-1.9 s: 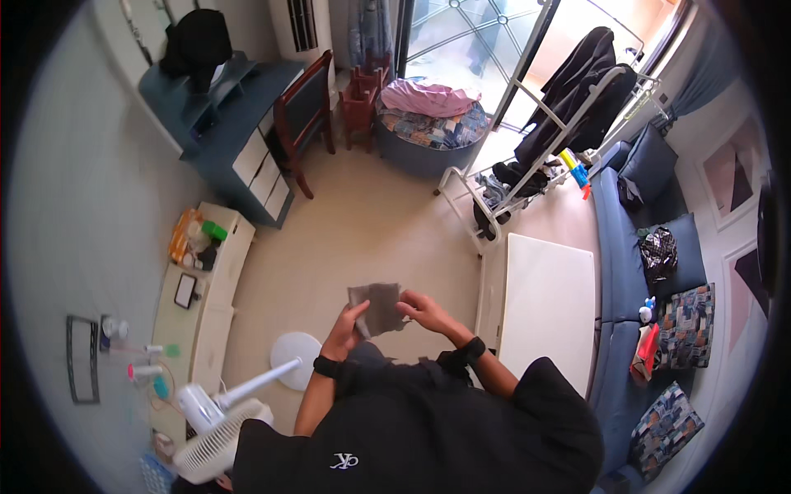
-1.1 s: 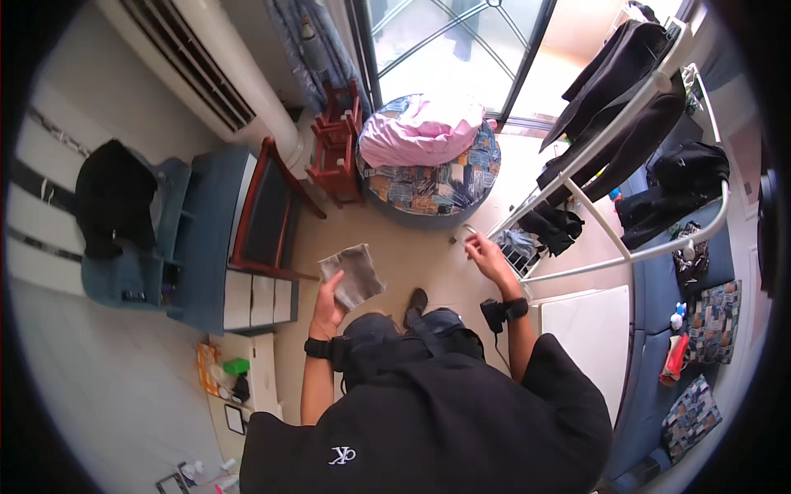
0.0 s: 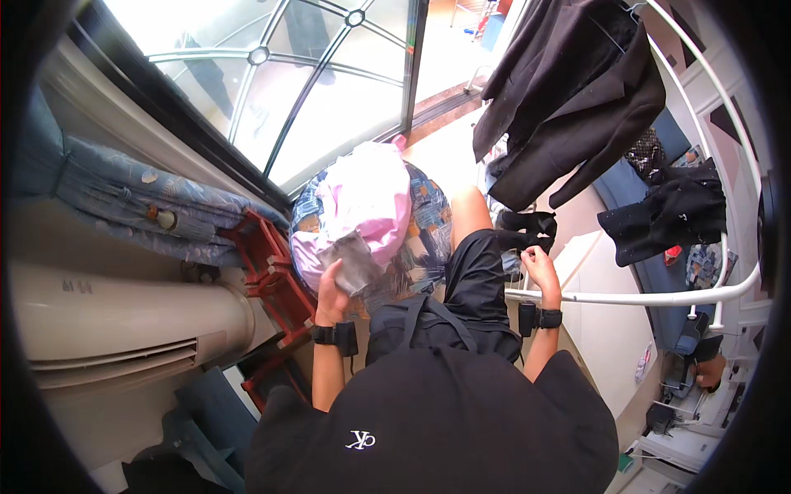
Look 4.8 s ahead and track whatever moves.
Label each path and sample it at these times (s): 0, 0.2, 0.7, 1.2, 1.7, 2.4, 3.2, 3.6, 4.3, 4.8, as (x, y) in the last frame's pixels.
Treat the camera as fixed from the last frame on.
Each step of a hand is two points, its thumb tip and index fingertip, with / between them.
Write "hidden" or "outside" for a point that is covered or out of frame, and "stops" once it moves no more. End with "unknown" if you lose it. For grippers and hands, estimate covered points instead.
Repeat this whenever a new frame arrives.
grey cleaning cloth: (352, 263) (340, 254) (316, 244) (437, 90) (437, 53) (464, 23) (431, 0) outside outside outside
left hand: (339, 260)/(350, 254) (326, 254)/(336, 247) (305, 245)/(309, 238) (429, 88)/(430, 92) (431, 50)/(432, 53) (459, 19)/(460, 22) outside/(427, 2) outside outside outside
right hand: (523, 255)/(528, 252) (524, 237)/(529, 235) (496, 164)/(501, 164) (500, 111)/(503, 105) (516, 108)/(519, 115) (543, 74)/(530, 87) (472, 3)/(471, 15) outside outside outside

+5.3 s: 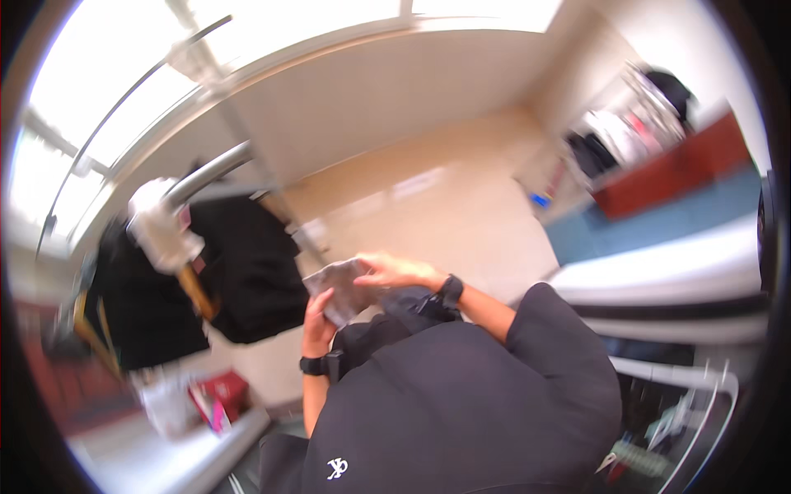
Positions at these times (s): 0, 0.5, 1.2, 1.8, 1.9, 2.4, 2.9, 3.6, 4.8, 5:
grey cleaning cloth: (341, 289) (533, 284) (586, 203) (611, 147) (616, 143) (622, 149) (626, 147) (626, 147) (630, 157) (636, 154)
left hand: (330, 290)/(335, 277) (432, 291)/(439, 284) (485, 224)/(487, 224) (444, 272)/(444, 270) (451, 278)/(450, 277) (465, 270)/(463, 269) (468, 245)/(468, 246) (495, 163)/(497, 167) (550, 174)/(552, 177) (539, 181)/(542, 184)
right hand: (359, 283)/(361, 271) (528, 284)/(528, 278) (582, 201)/(579, 203) (612, 146)/(610, 148) (616, 143)/(615, 145) (611, 153)/(624, 163) (587, 188)/(589, 184) (597, 193)/(596, 191) (631, 175)/(630, 174) (638, 170)/(636, 170)

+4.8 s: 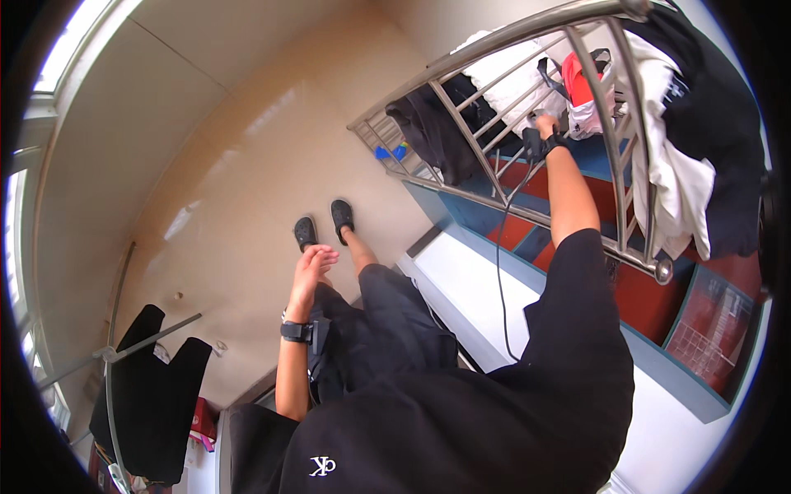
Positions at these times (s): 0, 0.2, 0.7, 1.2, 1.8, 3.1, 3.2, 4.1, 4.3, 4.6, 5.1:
grey cleaning cloth: (543, 116) (559, 105) (587, 96) (548, 117) (527, 134) (559, 87) (561, 83) (531, 101) (521, 120) (507, 136) (492, 118)
left hand: (322, 252)/(331, 251) (310, 261)/(319, 259) (328, 257)/(335, 256) (295, 267)/(304, 265) (272, 274)/(280, 271) (305, 263)/(314, 261) (308, 262)/(317, 260) (298, 268)/(307, 265) (283, 271)/(293, 268) (265, 279)/(274, 275) (273, 276)/(282, 273)
right hand: (542, 134)/(540, 130) (558, 123)/(556, 120) (581, 102)/(583, 104) (543, 122)/(549, 125) (518, 138)/(523, 141) (552, 90)/(555, 94) (554, 89)/(557, 93) (525, 107)/(526, 113) (517, 115)/(516, 126) (514, 121)/(501, 125) (489, 111)/(486, 125)

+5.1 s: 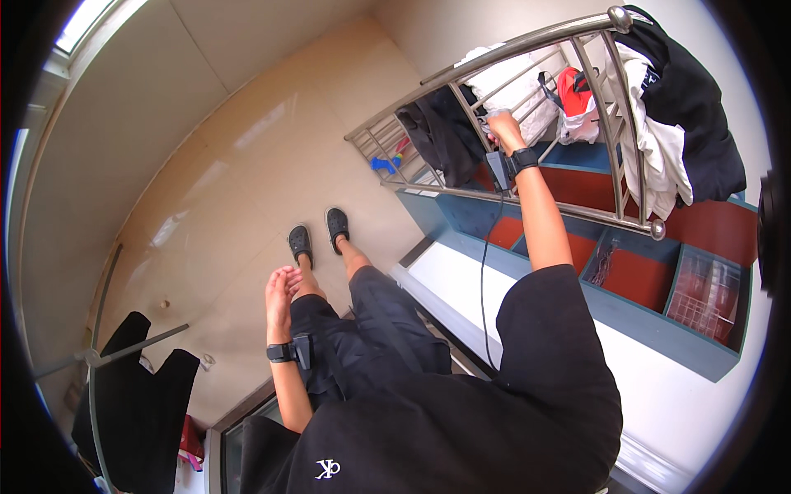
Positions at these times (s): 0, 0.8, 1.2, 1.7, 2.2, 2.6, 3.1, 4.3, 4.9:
grey cleaning cloth: (497, 119) hidden hidden (529, 88) (493, 115) (486, 101) (483, 91) (540, 67) (518, 74)
left hand: (281, 271)/(290, 269) (303, 255)/(311, 253) (308, 246)/(315, 245) (294, 255)/(302, 253) (275, 276)/(284, 274) (256, 285)/(265, 282) (266, 280)/(274, 277) (328, 228)/(335, 229) (298, 237)/(306, 236)
right hand: (489, 116)/(487, 128) (535, 88)/(538, 89) (543, 86)/(546, 87) (528, 92)/(530, 94) (493, 120)/(496, 130) (488, 95)/(485, 114) (472, 92)/(476, 98) (539, 77)/(536, 75) (512, 73)/(509, 76)

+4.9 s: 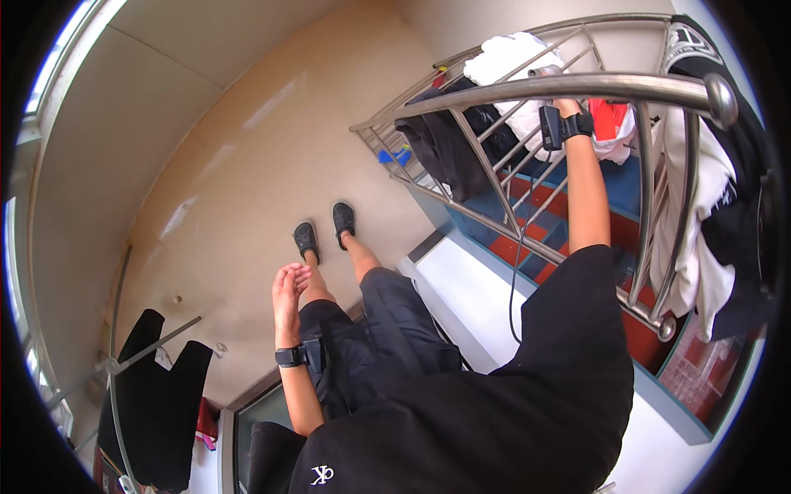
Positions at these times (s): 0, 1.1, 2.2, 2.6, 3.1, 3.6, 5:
grey cleaning cloth: (546, 72) (504, 57) (581, 39) (573, 48) (531, 128) (501, 129) hidden
left hand: (290, 269)/(299, 266) (269, 292)/(277, 289) (310, 276)/(318, 273) (292, 289)/(301, 283) (245, 315)/(253, 308) (246, 324)/(253, 313) (270, 440)/(269, 435)
right hand: (538, 70)/(535, 72) (498, 50)/(494, 51) (571, 36)/(577, 47) (567, 42)/(576, 54) (528, 138)/(539, 137) (499, 140)/(515, 138) (214, 414)/(212, 411)

